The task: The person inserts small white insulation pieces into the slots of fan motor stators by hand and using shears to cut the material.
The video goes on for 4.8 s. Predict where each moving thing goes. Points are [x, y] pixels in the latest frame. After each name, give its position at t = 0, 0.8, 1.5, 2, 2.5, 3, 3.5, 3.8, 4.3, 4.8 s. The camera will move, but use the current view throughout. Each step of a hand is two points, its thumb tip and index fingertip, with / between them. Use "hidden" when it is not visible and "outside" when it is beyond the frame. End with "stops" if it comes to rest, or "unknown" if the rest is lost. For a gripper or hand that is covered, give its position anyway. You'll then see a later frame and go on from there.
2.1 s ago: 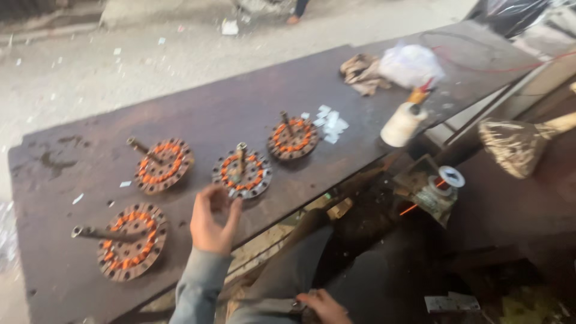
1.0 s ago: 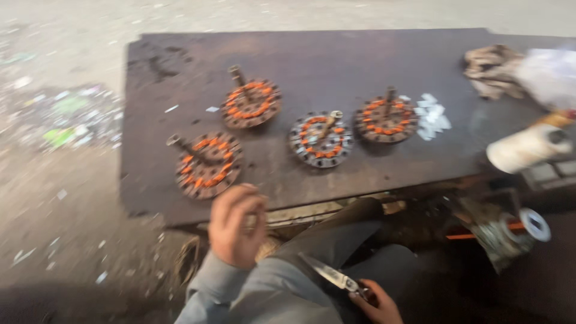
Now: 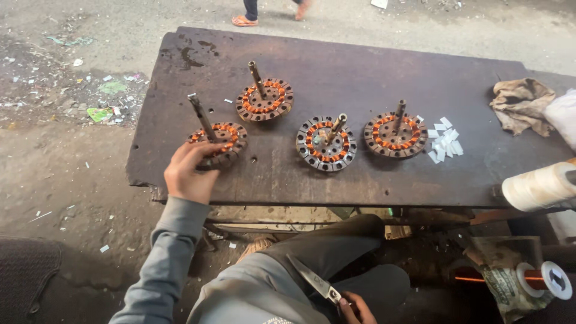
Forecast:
copper-wound stator with long dark shaft: [218, 144] [213, 113] [223, 132] [235, 131] [220, 110] [211, 108] stops
copper-wound stator with yellowish rim: [265, 100] [265, 100] [265, 100] [265, 100] [265, 100] [282, 88] [283, 92] [285, 93] [276, 108] [274, 145]
large metal shears: [332, 293] [331, 289] [331, 286] [329, 289] [327, 293] [328, 292] [325, 292] [329, 293] [322, 300] [352, 320]
left hand: [212, 167]/[217, 145] [220, 124]/[210, 109] [230, 162]/[222, 137] [231, 103]/[223, 96] [215, 82]/[201, 72] [287, 115]/[283, 101] [290, 112]/[282, 101] [295, 90]/[295, 77] [286, 105]/[282, 85] [290, 144]/[288, 127]
right hand: [340, 297]/[341, 291] [341, 280]/[341, 278] [336, 272]/[336, 272] [335, 279]/[336, 279] [338, 295]/[339, 294] [340, 296]/[340, 292] [336, 297]/[340, 293] [333, 305]/[340, 293] [330, 308]/[330, 287] outside/[370, 318]

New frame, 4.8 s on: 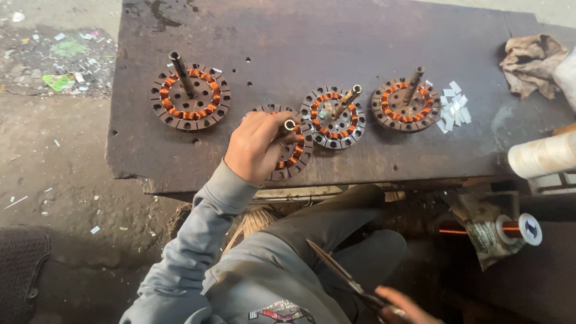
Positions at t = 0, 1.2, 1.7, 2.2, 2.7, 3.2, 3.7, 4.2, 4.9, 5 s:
copper-wound stator with yellowish rim: [277, 142] [268, 141] [265, 140] [265, 141] [266, 141] [265, 148] [265, 159] [273, 147] stops
large metal shears: [358, 290] [351, 176] [312, 165] [287, 154] [297, 167] [287, 159] [290, 160] [293, 162] [330, 188] [332, 176]
left hand: [292, 137]/[291, 118] [263, 125]/[248, 102] [265, 125]/[254, 102] [264, 126]/[255, 103] [264, 125]/[256, 104] [264, 130]/[256, 107] [263, 137]/[259, 125] [268, 133]/[261, 111] stops
right hand: [381, 312]/[375, 285] [388, 151]/[391, 127] [332, 137]/[329, 113] [310, 133]/[271, 113] [324, 167]/[307, 148] [314, 146]/[290, 137] [249, 117]/[236, 110] [306, 156]/[277, 154] [338, 203]/[345, 178] [336, 174]/[355, 153]

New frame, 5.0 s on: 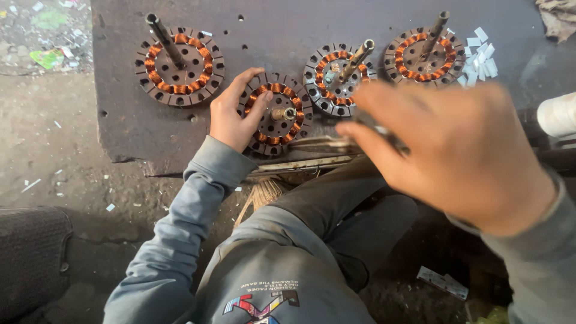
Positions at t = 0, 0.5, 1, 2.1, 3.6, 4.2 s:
copper-wound stator with yellowish rim: [275, 114] [270, 113] [268, 112] [269, 110] [264, 78] [291, 88]
large metal shears: [347, 142] [339, 148] [331, 154] [352, 233] [353, 235] [364, 240]
left hand: [269, 94]/[258, 70] [264, 95]/[253, 71] [263, 93]/[252, 68] [254, 90]/[253, 86] [268, 116]/[261, 103] [282, 85]/[285, 63]
right hand: [351, 139]/[375, 113] [322, 141]/[290, 117] [345, 155]/[357, 124] [382, 230]/[386, 235] [368, 240]/[371, 226] [368, 250]/[378, 234]

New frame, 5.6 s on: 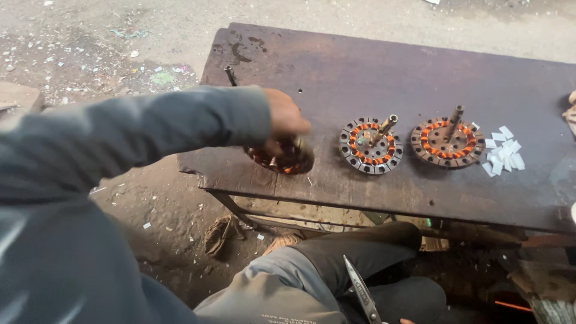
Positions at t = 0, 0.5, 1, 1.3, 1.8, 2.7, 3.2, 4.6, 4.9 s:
copper-wound stator with yellowish rim: [280, 151] [289, 143] [299, 152] stops
large metal shears: hidden outside outside outside outside [423, 275] [402, 246] [402, 259] [424, 231]
small white insulation piece: hidden hidden hidden hidden hidden [455, 216] [425, 187] [412, 201] [381, 188]
left hand: [283, 149]/[292, 135] [289, 138]/[279, 116] [344, 168]/[344, 162] [479, 225]/[485, 218] [524, 209]/[532, 200] [456, 216]/[460, 208] [418, 186]/[419, 179] [405, 205]/[405, 197] [374, 190]/[377, 181]

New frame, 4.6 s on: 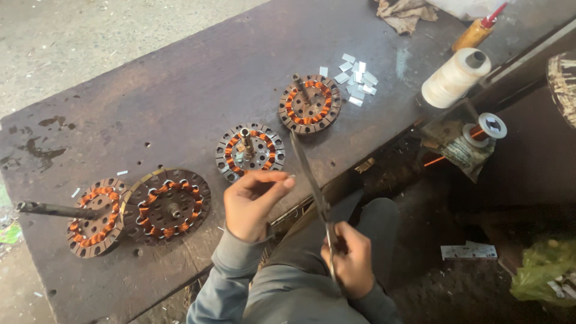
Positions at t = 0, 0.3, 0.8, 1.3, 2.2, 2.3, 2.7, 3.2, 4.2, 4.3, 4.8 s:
copper-wound stator with yellowish rim: [166, 206] [166, 206] [166, 206] [166, 206] [166, 206] [166, 206] [158, 207] [163, 203] [148, 222] [150, 224] [162, 211]
large metal shears: [326, 214] [326, 179] [285, 139] [275, 136] stops
small white insulation piece: [291, 177] [261, 184] [282, 189] [285, 196] [142, 197] [135, 194] [139, 193] [142, 193] hidden hidden hidden
left hand: [287, 186]/[283, 178] [254, 193]/[252, 180] [270, 197]/[270, 189] [274, 205]/[272, 197] [88, 236]/[68, 223] [87, 227]/[65, 212] [112, 221]/[98, 208] [123, 212]/[97, 201] [122, 208]/[113, 203] [121, 209]/[113, 202] [129, 203]/[123, 197]
right hand: [326, 246]/[333, 243] [321, 207]/[340, 208] [294, 175]/[296, 156] [284, 200]/[281, 193] [124, 210]/[119, 202] [117, 205]/[112, 197] [115, 205]/[108, 197] [125, 200]/[116, 178] [112, 210]/[110, 192] [116, 211]/[114, 192] [251, 142]/[266, 121]

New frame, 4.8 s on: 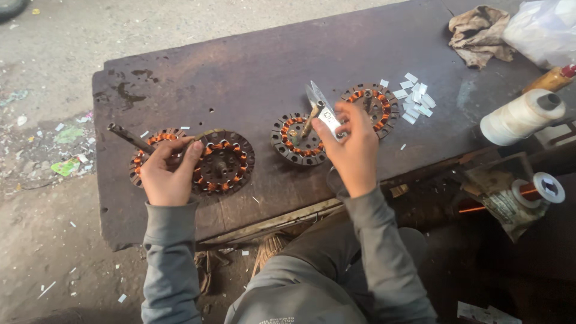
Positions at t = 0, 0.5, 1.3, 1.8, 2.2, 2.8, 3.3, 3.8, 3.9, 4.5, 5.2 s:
silver copper-wound stator: [301, 139] [252, 96] [242, 89] stops
brown copper-wound stator: [371, 110] [371, 110] [354, 90] [335, 70] stops
large metal shears: [336, 128] [336, 128] [336, 128] [336, 128] [336, 128] [336, 128] [344, 130] [347, 152] [351, 159] [329, 218] [331, 225]
small white insulation piece: hidden hidden hidden hidden [377, 124] [349, 155] [325, 180] [323, 175] [322, 176] [331, 175] [334, 178]
left hand: [197, 144]/[193, 138] [197, 142]/[191, 137] [203, 145]/[199, 134] [185, 149]/[168, 136] [172, 157]/[163, 152] [362, 197]/[361, 170] [319, 184]/[321, 175] [319, 179]/[322, 171] [320, 179]/[322, 170] [327, 176]/[326, 167] [327, 179]/[327, 170]
right hand: [315, 120]/[333, 106] [247, 65]/[257, 69] [356, 46]/[368, 48] [357, 62]/[368, 48] [380, 148]/[371, 128] [397, 184]/[392, 175] [357, 166]/[363, 153] [340, 186]/[360, 171] [342, 195]/[361, 182] [316, 252]/[330, 251] [316, 241]/[333, 245]

